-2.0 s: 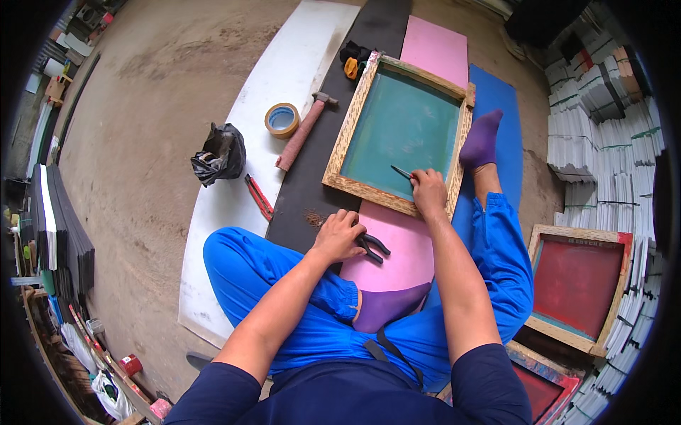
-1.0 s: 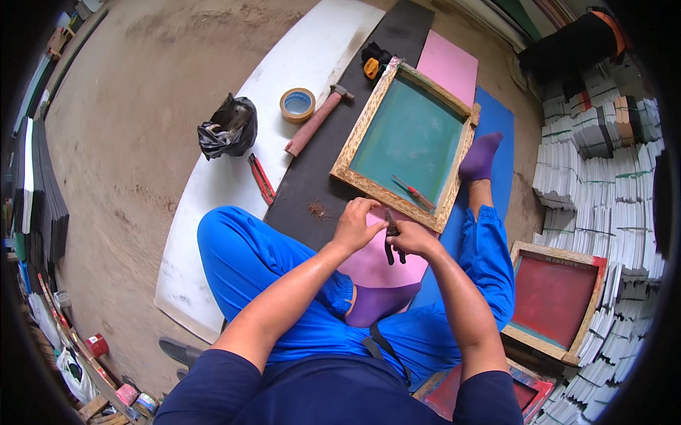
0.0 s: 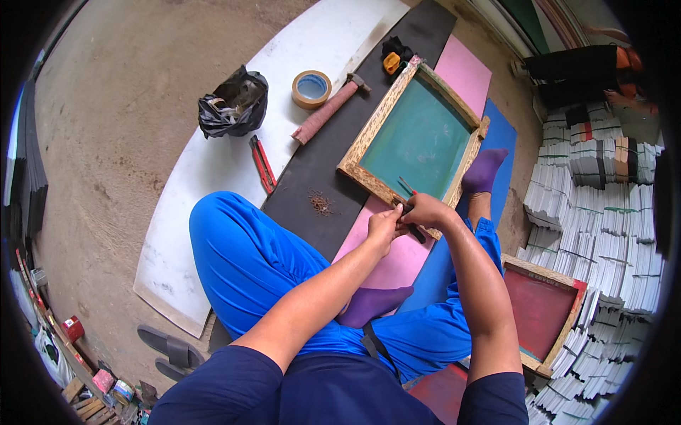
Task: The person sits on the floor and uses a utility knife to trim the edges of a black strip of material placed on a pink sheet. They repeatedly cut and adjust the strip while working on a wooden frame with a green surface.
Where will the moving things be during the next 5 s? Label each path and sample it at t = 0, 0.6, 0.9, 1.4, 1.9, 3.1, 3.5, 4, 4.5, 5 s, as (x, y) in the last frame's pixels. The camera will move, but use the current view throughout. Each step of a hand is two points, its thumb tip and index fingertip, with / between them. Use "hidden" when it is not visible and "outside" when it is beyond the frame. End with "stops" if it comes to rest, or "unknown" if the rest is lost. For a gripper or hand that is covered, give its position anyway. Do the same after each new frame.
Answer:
black-handled pliers: (408, 220) (409, 218) (406, 215) (397, 218) (390, 216) (333, 221) (371, 214) (374, 208) stops
left hand: (400, 205)/(407, 214) (397, 194)/(401, 202) (400, 197)/(402, 205) (399, 204)/(399, 216) (393, 207)/(392, 216) (316, 184)/(313, 197) (324, 190)/(312, 189) (333, 197)/(322, 195) (339, 199)/(329, 198) (344, 199)/(334, 200)
right hand: (403, 220)/(411, 215) (400, 218)/(410, 215) (406, 224)/(411, 223) (395, 229)/(401, 233) (390, 228)/(392, 225) (329, 224)/(327, 222) (365, 210)/(363, 219) (369, 204)/(369, 214) (372, 209)/(369, 219) (368, 211)/(369, 218)

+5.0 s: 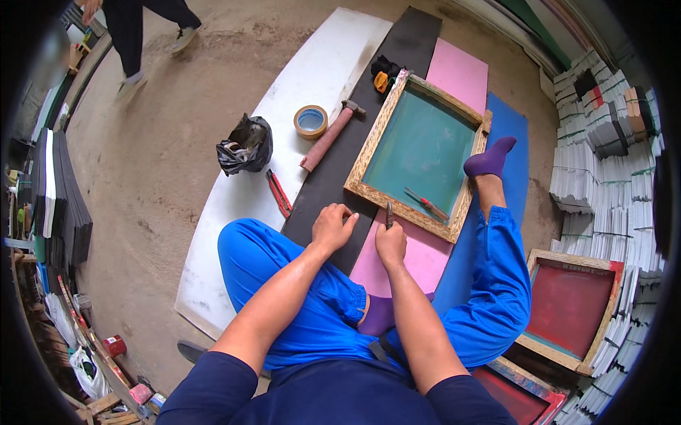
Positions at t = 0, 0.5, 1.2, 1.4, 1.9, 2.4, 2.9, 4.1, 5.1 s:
black-handled pliers: (389, 219) (390, 222) (391, 219) (391, 218) (392, 225) (394, 220) (393, 218) (367, 233) (388, 222)
left hand: (356, 215)/(348, 217) (355, 214)/(347, 217) (363, 217)/(354, 220) (364, 216)/(355, 220) (358, 214)/(351, 219) (364, 213)/(356, 217) (368, 213)/(360, 216) (341, 212)/(329, 219) (361, 216)/(353, 212)
right hand: (383, 224)/(386, 231) (382, 221)/(386, 232) (386, 224)/(389, 232) (385, 223)/(388, 231) (383, 225)/(387, 232) (386, 218)/(390, 232) (387, 224)/(390, 233) (358, 233)/(359, 237) (379, 223)/(382, 228)

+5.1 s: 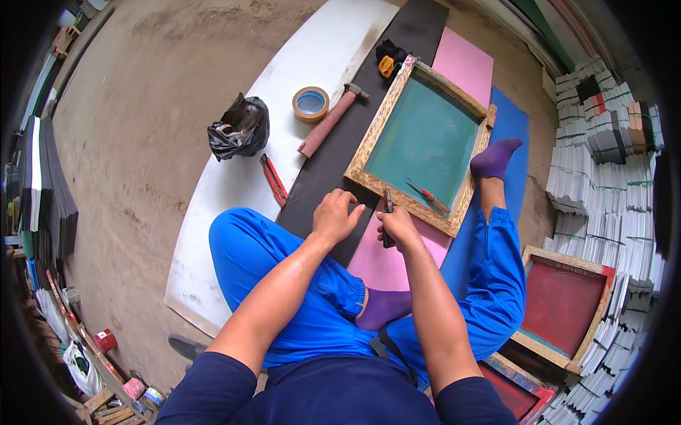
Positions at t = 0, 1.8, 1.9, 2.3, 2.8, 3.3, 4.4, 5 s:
black-handled pliers: (388, 212) (342, 235) (342, 235) (384, 220) (388, 213) (390, 208) (356, 224) (370, 222)
left hand: (362, 207)/(353, 202) (334, 203)/(331, 202) (334, 201)/(330, 202) (350, 206)/(342, 206) (354, 207)/(346, 207) (361, 206)/(352, 207) (346, 201)/(344, 207) (342, 206)/(333, 205)
right hand: (379, 214)/(382, 218) (336, 236)/(331, 237) (336, 235)/(332, 237) (377, 217)/(375, 221) (382, 209)/(384, 215) (386, 212)/(387, 223) (351, 232)/(356, 232) (363, 221)/(364, 227)

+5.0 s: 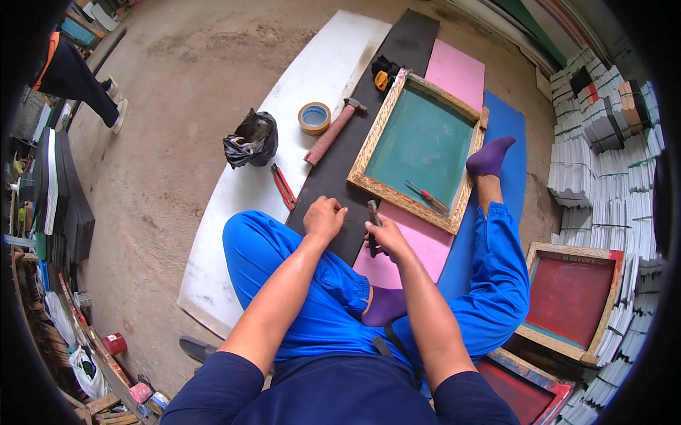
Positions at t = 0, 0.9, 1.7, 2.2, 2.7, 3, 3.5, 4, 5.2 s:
black-handled pliers: (373, 224) (395, 210) (363, 226) (354, 236) (393, 215) (396, 213) (392, 209) (380, 219) (392, 214)
left hand: (346, 211)/(338, 210) (362, 211)/(356, 209) (358, 204)/(355, 212) (343, 206)/(337, 215) (356, 211)/(345, 214) (359, 210)/(348, 213) (364, 208)/(353, 212) (360, 201)/(355, 208) (355, 211)/(346, 210)
right hand: (366, 224)/(368, 229) (389, 214)/(393, 225) (361, 236)/(367, 237) (349, 237)/(351, 244) (386, 212)/(388, 220) (388, 213)/(392, 220) (390, 222)/(390, 223) (374, 228)/(375, 224) (384, 212)/(389, 219)

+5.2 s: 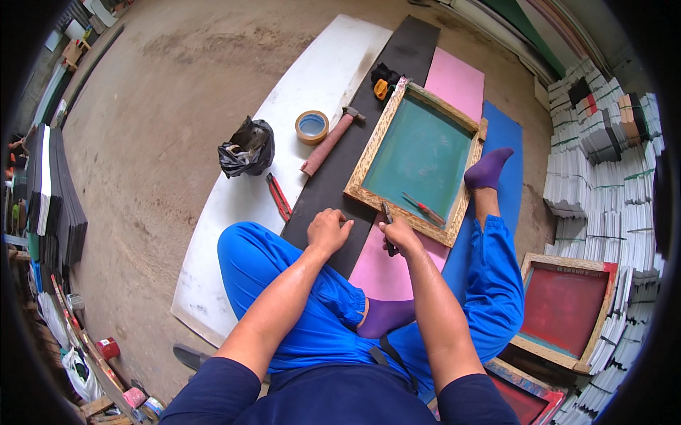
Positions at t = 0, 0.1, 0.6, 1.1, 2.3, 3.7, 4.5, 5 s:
black-handled pliers: (388, 225) (387, 225) (385, 219) (371, 232) (385, 230) (384, 223) (369, 238) (384, 227)
right hand: (380, 224)/(385, 231) (380, 223)/(385, 231) (382, 226)/(387, 232) (364, 241)/(367, 243) (378, 227)/(381, 234) (378, 225)/(382, 232) (361, 236)/(361, 240) (377, 220)/(380, 228)

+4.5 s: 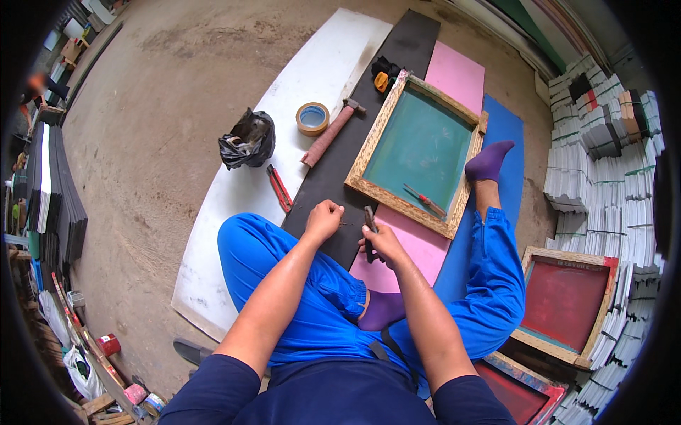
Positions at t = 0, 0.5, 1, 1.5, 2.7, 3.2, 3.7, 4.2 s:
black-handled pliers: (370, 229) (386, 219) (386, 210) (374, 222) (380, 220) (381, 210) (379, 223) (355, 234)
right hand: (362, 227)/(362, 232) (378, 212)/(382, 220) (384, 215)/(388, 226) (366, 230)/(370, 231) (372, 212)/(376, 222) (376, 214)/(382, 224) (370, 220)/(369, 230) (348, 237)/(344, 234)

